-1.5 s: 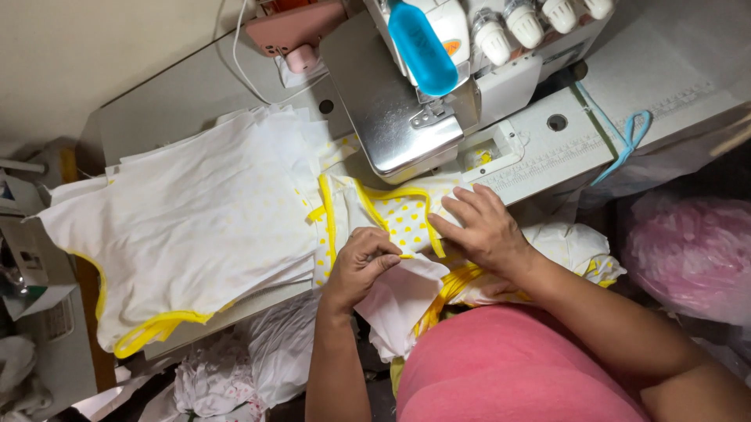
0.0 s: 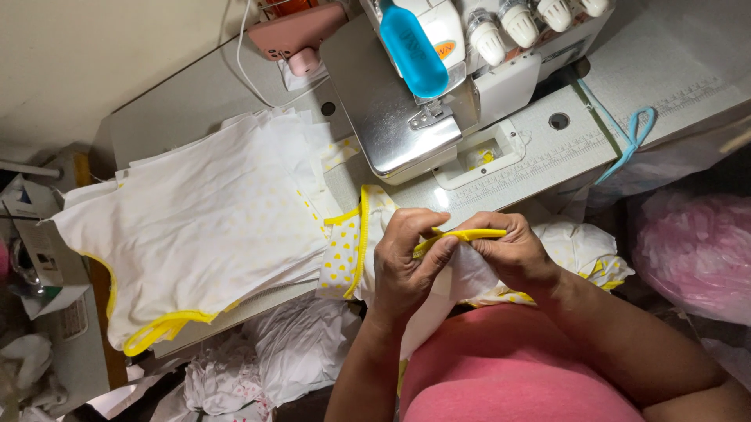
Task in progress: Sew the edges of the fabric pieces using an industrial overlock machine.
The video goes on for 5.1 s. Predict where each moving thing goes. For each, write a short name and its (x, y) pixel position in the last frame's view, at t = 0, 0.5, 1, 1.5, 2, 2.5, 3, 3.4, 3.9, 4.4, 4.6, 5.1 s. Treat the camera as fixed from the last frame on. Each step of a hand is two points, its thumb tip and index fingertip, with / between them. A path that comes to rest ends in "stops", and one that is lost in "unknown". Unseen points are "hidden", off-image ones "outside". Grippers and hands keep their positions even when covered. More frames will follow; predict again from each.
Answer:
white baby top with yellow dots and trim: (393, 252) (403, 252) (407, 304) (340, 201) (348, 180) (378, 183) (375, 180) (378, 180) (381, 182) (378, 189) (380, 185) (349, 185)
left hand: (453, 233)/(445, 220) (431, 234)/(426, 238) (372, 267)/(374, 268) (421, 122)/(410, 123) (422, 117)/(413, 124) (398, 101)/(400, 96) (371, 82)/(385, 61) (400, 92)/(387, 47) (405, 79)/(365, 21) (411, 80)/(406, 83) (398, 82)/(401, 92) (406, 154)/(399, 157)
right hand: (460, 238)/(455, 235) (467, 240)/(467, 242) (428, 288)/(394, 293) (434, 174)/(425, 163) (446, 161)/(437, 151) (445, 146)/(437, 131) (438, 164)/(436, 132) (442, 160)/(442, 136) (444, 160)/(444, 133) (446, 156)/(447, 129) (446, 157)/(446, 130) (442, 180)/(434, 180)

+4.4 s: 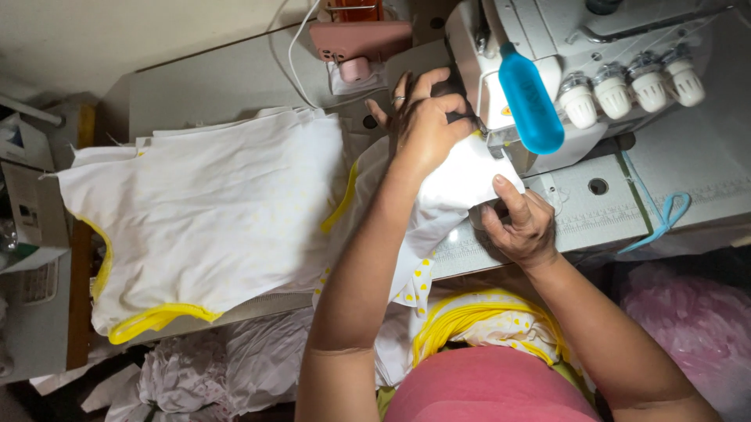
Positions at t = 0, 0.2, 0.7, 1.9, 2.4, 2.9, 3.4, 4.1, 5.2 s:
white baby top with yellow dots and trim: (413, 223) (418, 220) (397, 218) (400, 257) (523, 267) (472, 289) (450, 288) (454, 231) (455, 237)
left hand: (472, 124)/(467, 125) (462, 124)/(462, 135) (466, 202)/(458, 203) (390, 210)/(360, 180) (535, 286)/(514, 287) (482, 313)/(485, 289) (458, 325)/(457, 310) (413, 154)/(422, 150) (471, 218)/(468, 207)
right hand: (488, 205)/(500, 180) (489, 206)/(500, 182) (490, 232)/(482, 231) (553, 219)/(542, 212) (589, 213)/(587, 199) (477, 310)/(466, 298) (466, 333)/(466, 310) (494, 207)/(487, 217) (501, 202)/(495, 208)

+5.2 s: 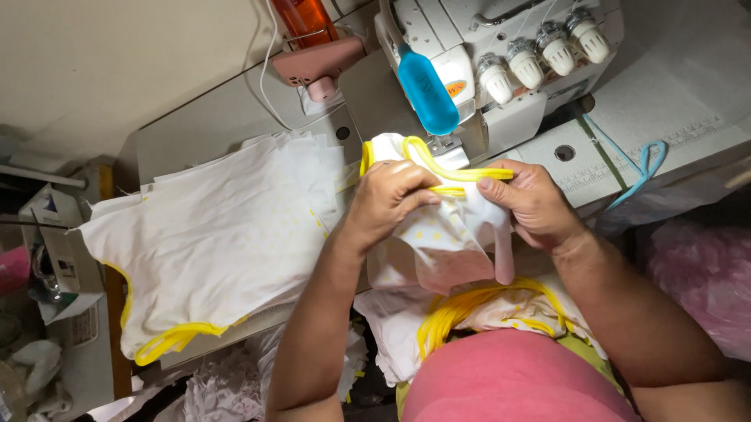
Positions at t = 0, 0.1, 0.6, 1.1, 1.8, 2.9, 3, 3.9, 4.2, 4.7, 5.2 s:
white baby top with yellow dots and trim: (437, 217) (440, 218) (427, 249) (426, 274) (403, 263) (400, 228) (395, 228) (397, 230) (395, 229) (416, 225) (418, 218)
left hand: (442, 194)/(440, 186) (454, 217)/(448, 206) (470, 230)/(472, 224) (412, 323)/(418, 321) (398, 234)/(387, 237) (436, 188)/(433, 169) (435, 186)/(432, 166) (444, 181)/(442, 166) (443, 175)/(440, 164) (451, 179)/(438, 179) (440, 163)/(432, 175)
right hand: (479, 177)/(475, 184) (478, 188)/(476, 192) (474, 232)/(454, 226) (480, 276)/(460, 268) (431, 265)/(433, 239) (449, 228)/(457, 197) (438, 218)/(448, 209) (453, 205)/(459, 217) (458, 196)/(457, 216) (469, 211)/(463, 229) (469, 206)/(461, 221)

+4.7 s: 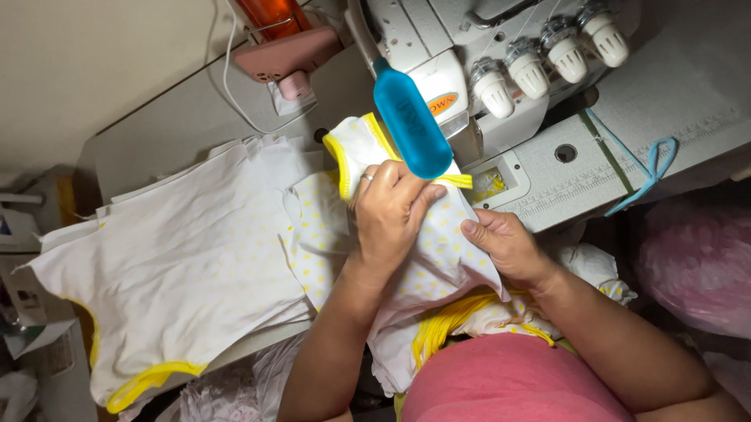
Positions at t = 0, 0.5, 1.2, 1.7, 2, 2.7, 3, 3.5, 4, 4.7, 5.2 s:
white baby top with yellow dots and trim: (405, 240) (407, 233) (398, 212) (401, 203) (409, 197) (386, 200) (389, 194) (387, 195) (391, 197) (397, 201) (410, 220)
left hand: (441, 188)/(428, 187) (429, 170)/(420, 182) (388, 116)/(382, 95) (407, 95)/(419, 92) (415, 145)/(407, 138) (470, 241)/(471, 239) (492, 237)/(452, 212) (456, 247)/(442, 233) (474, 251)/(447, 233) (428, 253)/(425, 252) (518, 264)/(517, 271)
right hand: (461, 216)/(455, 235) (461, 212)/(453, 228) (460, 203)/(441, 191) (479, 192)/(466, 177) (477, 195)/(485, 183) (570, 138)/(559, 147) (483, 222)/(487, 218) (472, 200)/(475, 192) (470, 201)/(474, 186) (480, 239)/(483, 233) (524, 266)/(500, 220)

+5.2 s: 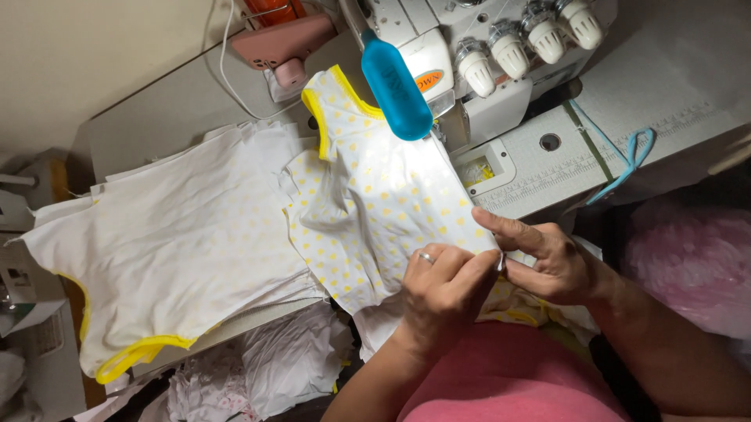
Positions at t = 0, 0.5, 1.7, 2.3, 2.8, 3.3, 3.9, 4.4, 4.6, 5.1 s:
white baby top with yellow dots and trim: (385, 205) (386, 200) (436, 213) (562, 295) (137, 159) (183, 228) stops
left hand: (492, 252)/(491, 259) (405, 184)/(408, 158) (452, 240)/(440, 222) (464, 377)/(465, 349) (73, 302)/(86, 291) (329, 314)/(324, 311) (350, 235)/(355, 228) (353, 235)/(357, 230) (355, 236)/(358, 231) (359, 243)/(362, 237)
right hand: (502, 258)/(478, 211) (468, 262)/(458, 255) (489, 159)/(508, 119) (662, 296)/(675, 287) (276, 180)/(272, 171) (516, 252)/(511, 244) (508, 249)/(503, 242) (530, 252)/(529, 250) (509, 291)/(506, 284) (647, 183)/(648, 164)

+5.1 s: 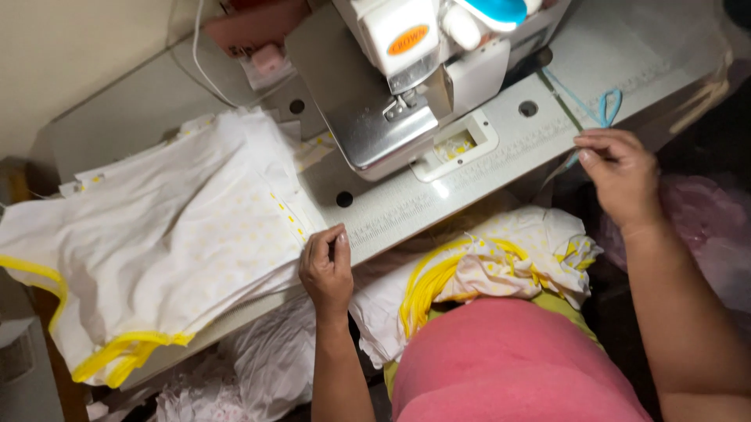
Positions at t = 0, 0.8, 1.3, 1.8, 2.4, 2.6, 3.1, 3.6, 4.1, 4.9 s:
white baby top with yellow dots and trim: (464, 252) (477, 229) (467, 238) (327, 313) (263, 261) (279, 257) (260, 279) (327, 252) (303, 259) (339, 269)
blue gooseneck LED lamp: (493, 7) (493, 7) (493, 7) (493, 7) (493, 7) (493, 7) (493, 7) (493, 7) (493, 7) (461, 23)
left hand: (341, 235)/(343, 230) (439, 240)/(434, 225) (431, 240)/(426, 229) (294, 330)/(299, 324) (350, 256)/(356, 241) (338, 270)/(341, 262) (376, 243)/(380, 240) (398, 237)/(399, 232) (401, 254)/(399, 248) (371, 216)/(371, 215)
right hand: (586, 162)/(585, 145) (526, 216)/(526, 220) (513, 247)/(519, 254) (454, 190)/(400, 125) (376, 253)/(368, 238) (367, 249)/(355, 234) (408, 211)/(401, 214) (431, 209)/(433, 204) (409, 237)/(401, 226) (469, 27)/(493, 2)

